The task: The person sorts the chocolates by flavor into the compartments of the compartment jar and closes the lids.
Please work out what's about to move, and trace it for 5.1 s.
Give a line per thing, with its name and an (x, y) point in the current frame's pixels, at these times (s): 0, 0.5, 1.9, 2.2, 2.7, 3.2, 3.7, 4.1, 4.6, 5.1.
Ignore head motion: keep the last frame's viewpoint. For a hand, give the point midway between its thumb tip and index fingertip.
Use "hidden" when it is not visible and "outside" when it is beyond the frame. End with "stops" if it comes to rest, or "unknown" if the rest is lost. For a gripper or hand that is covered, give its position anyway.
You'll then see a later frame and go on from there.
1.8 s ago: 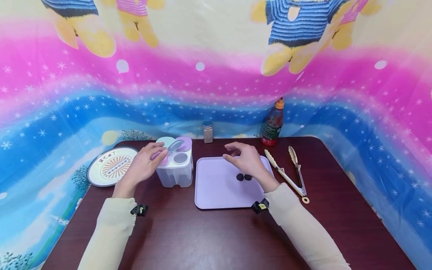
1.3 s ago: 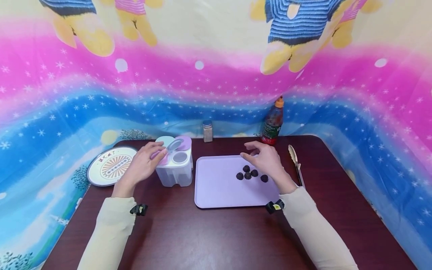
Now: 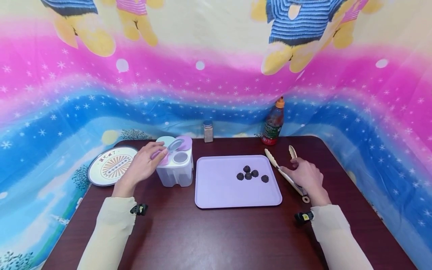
cream-tipped metal tongs: (291, 175) (293, 176) (294, 168) (294, 167) (291, 164) (280, 166) (274, 170) (271, 169) (274, 167) (276, 167)
right hand: (289, 165) (296, 173) (297, 169) (298, 170) (294, 166) (285, 168) (279, 172) stops

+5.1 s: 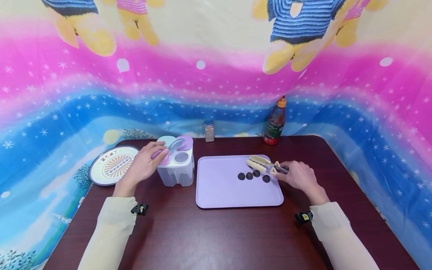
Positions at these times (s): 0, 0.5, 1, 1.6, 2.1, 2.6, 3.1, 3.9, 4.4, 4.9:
cream-tipped metal tongs: (276, 169) (276, 169) (275, 168) (268, 165) (258, 162) (243, 159) (229, 158) (212, 160) (215, 161) (237, 161)
round dark chocolate: (250, 166) (249, 165) (248, 165) (239, 159) (228, 156) hidden hidden hidden hidden hidden
right hand: (281, 172) (281, 172) (280, 172) (271, 169) (261, 165) (246, 163) (231, 161) (215, 164) (217, 164) (239, 164)

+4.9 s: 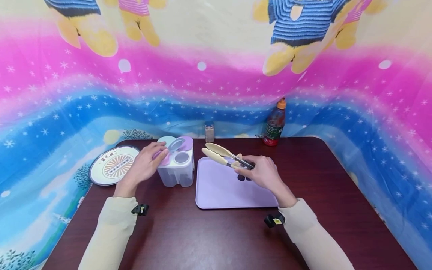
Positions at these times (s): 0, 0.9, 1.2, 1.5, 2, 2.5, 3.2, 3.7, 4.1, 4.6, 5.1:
cream-tipped metal tongs: (238, 161) (259, 174) (263, 177) (265, 180) (263, 183) (263, 184) (261, 181) (260, 184) (260, 184) (252, 175) (241, 169)
round dark chocolate: (241, 178) (241, 178) (241, 178) (241, 178) (241, 178) (237, 178) (233, 179) (233, 179) (233, 176) (224, 165) (212, 157)
right hand: (239, 165) (263, 176) (267, 180) (269, 183) (267, 185) (267, 186) (265, 183) (264, 187) (264, 186) (255, 179) (244, 171)

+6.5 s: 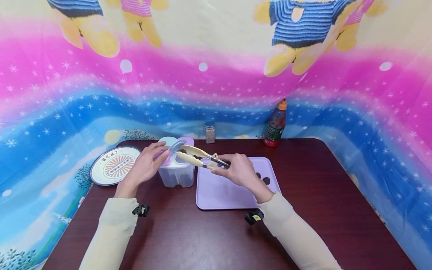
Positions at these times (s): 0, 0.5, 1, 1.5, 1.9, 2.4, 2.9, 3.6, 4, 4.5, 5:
cream-tipped metal tongs: (214, 161) (214, 162) (227, 162) (247, 168) (259, 176) (270, 183) (272, 186) (270, 189) (268, 190) (265, 186) (254, 176)
round dark chocolate: hidden hidden hidden hidden hidden hidden (250, 176) (247, 178) (244, 179) (241, 175) (228, 166)
right hand: (216, 165) (216, 165) (230, 166) (250, 170) (263, 178) (273, 186) (276, 189) (275, 191) (273, 193) (269, 190) (257, 180)

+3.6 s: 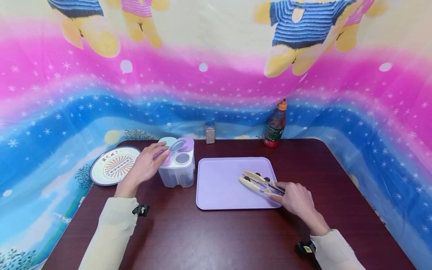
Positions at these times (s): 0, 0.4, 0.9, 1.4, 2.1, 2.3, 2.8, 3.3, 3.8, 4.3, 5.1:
cream-tipped metal tongs: (269, 189) (268, 190) (265, 186) (254, 177) (235, 167) (229, 165) (219, 161) (212, 162) (214, 162) (230, 165) (261, 174)
round dark chocolate: (246, 178) (244, 179) (241, 176) (228, 166) (206, 156) (200, 155) (188, 151) (183, 154) hidden hidden hidden
right hand: (274, 192) (272, 193) (269, 190) (257, 181) (237, 170) (231, 168) (221, 165) (215, 166) (217, 167) (232, 169) (264, 178)

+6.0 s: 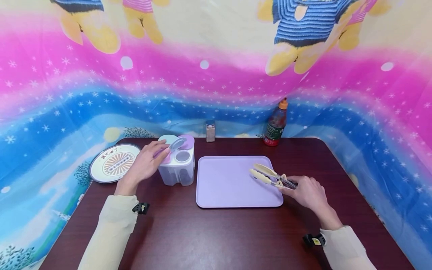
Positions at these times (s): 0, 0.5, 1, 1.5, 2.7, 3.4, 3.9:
cream-tipped metal tongs: (281, 181) (277, 183) (276, 186) (274, 185) (252, 169) (232, 161) (217, 160)
round dark chocolate: (258, 174) (258, 174) (252, 177) (249, 175) (224, 158) (203, 150) (188, 151)
right hand: (285, 184) (282, 186) (280, 189) (278, 189) (254, 174) (234, 165) (220, 164)

